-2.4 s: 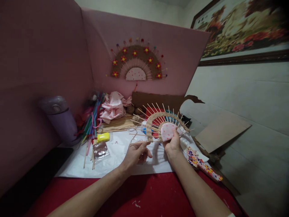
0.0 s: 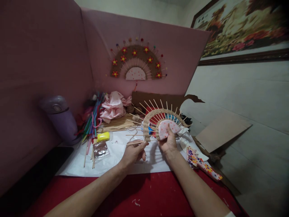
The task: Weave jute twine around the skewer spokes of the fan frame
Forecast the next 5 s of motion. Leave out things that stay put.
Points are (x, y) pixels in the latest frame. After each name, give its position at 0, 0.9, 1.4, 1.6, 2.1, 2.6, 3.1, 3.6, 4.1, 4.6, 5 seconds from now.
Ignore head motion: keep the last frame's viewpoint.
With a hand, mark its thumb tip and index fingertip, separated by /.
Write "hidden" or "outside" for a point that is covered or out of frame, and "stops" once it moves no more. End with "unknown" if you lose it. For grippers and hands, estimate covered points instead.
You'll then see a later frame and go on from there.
fan frame with skewer spokes and pink center: (164, 121) (163, 122) (164, 122) (164, 122) (164, 123) (162, 124) (162, 125) (162, 124) (161, 124) stops
strand of jute twine: (146, 143) (146, 144) (146, 144) (146, 144) (143, 142) (135, 136) (130, 129) (130, 130) (130, 132) (134, 136) (138, 142)
left hand: (147, 141)/(149, 146) (148, 142)/(149, 147) (148, 143)/(150, 147) (148, 143)/(149, 147) (145, 141)/(145, 145) (135, 134)/(133, 136) (129, 129)/(126, 131) (129, 128)/(128, 132) (131, 130)/(129, 135) (134, 136)/(133, 138) (138, 146)/(138, 150)
right hand: (167, 124)/(165, 125) (165, 125)/(163, 125) (165, 125)/(163, 125) (165, 125)/(162, 126) (165, 126)/(162, 126) (163, 127)/(162, 126) (163, 128)/(163, 127) (163, 127)/(163, 126) (161, 127)/(161, 127) stops

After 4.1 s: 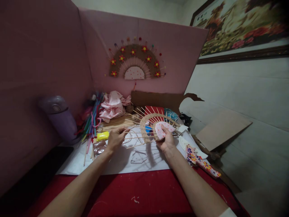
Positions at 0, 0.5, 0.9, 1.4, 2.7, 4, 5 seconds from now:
fan frame with skewer spokes and pink center: (160, 123) (160, 123) (158, 123) (157, 123) stops
strand of jute twine: (130, 131) (133, 135) (137, 141) hidden (136, 143) (137, 138) (137, 137)
left hand: (130, 129)/(129, 134) (133, 135)/(132, 137) (137, 145)/(137, 149) unknown

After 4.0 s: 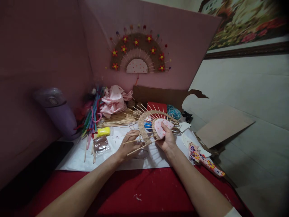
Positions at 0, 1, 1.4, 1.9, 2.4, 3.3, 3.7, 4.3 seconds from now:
strand of jute twine: (139, 135) (140, 134) (142, 134) (144, 134) (141, 133) (139, 131) (136, 129) (128, 123)
left hand: (146, 141)/(147, 137) (144, 133)/(145, 134) (146, 135)/(145, 137) (149, 140)/(152, 132) (143, 133)/(144, 134) (143, 131)/(142, 133) (137, 128)/(137, 129) (128, 123)/(127, 125)

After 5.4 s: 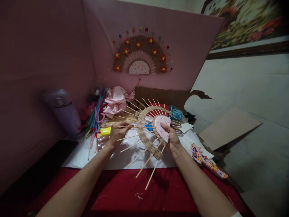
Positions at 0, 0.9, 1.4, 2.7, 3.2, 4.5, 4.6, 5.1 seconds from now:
fan frame with skewer spokes and pink center: (156, 122) (160, 121) (162, 122) (162, 121) (163, 121) (169, 119) stops
strand of jute twine: (131, 125) (131, 125) (131, 123) (128, 122) (127, 122) (135, 125) (136, 127) (138, 129)
left hand: (133, 125)/(132, 126) (131, 123)/(130, 125) (130, 125)/(133, 120) (129, 120)/(129, 120) (126, 120)/(126, 119) (130, 129)/(136, 122) (134, 130)/(139, 122) (136, 131)/(138, 129)
right hand: (160, 125)/(158, 122) (162, 124)/(161, 122) (164, 123)/(163, 121) (165, 123)/(164, 121) (166, 122)/(165, 121) (171, 121)/(170, 120) stops

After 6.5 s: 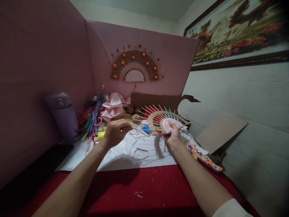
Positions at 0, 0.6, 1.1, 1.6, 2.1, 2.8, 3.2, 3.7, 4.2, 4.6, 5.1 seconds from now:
fan frame with skewer spokes and pink center: (166, 120) (159, 118) (155, 121) (163, 119) (164, 121) (158, 121) (160, 121) (161, 120) stops
strand of jute twine: (134, 128) (136, 129) (136, 130) (134, 127) (133, 125) (138, 132) (141, 136) (144, 138) (145, 139) (144, 139) (146, 138)
left hand: (133, 127)/(132, 129) (137, 130)/(135, 131) (137, 130)/(135, 131) (134, 127)/(131, 129) (132, 125)/(131, 126) (138, 131)/(136, 134) (141, 138)/(142, 138) (148, 141)/(145, 143) (147, 138)/(147, 138) (148, 139)/(147, 141) (150, 139)/(149, 137)
right hand: (168, 122)/(167, 121) (159, 122)/(160, 120) (155, 125)/(156, 122) (163, 122)/(163, 120) (166, 123)/(165, 120) (160, 123)/(159, 122) (161, 123)/(161, 121) (163, 122)/(162, 120) stops

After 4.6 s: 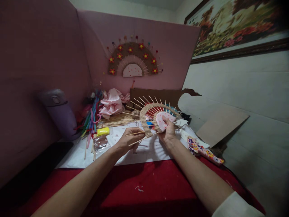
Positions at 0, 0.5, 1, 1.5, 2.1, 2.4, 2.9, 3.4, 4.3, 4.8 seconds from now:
fan frame with skewer spokes and pink center: (160, 114) (162, 115) (161, 114) (161, 111) (161, 110) (164, 108) (163, 109) (163, 110) (158, 111) (153, 112)
strand of jute twine: (143, 134) (146, 133) (146, 133) (146, 132) (145, 133) (144, 132) (138, 128) (133, 125) (132, 124) (131, 126)
left hand: (147, 134)/(146, 136) (149, 134)/(149, 132) (150, 134)/(148, 136) (148, 132)/(145, 137) (147, 135)/(149, 133) (145, 132)/(146, 135) (138, 127)/(138, 129) (133, 124)/(132, 125) stops
right hand: (162, 117)/(161, 116) (164, 117)/(162, 115) (164, 117)/(163, 115) (162, 113)/(160, 114) (155, 117)/(153, 118) (161, 113)/(157, 117) (161, 114)/(159, 117) (161, 114)/(158, 118) (156, 117)/(155, 119) (153, 118)/(153, 121)

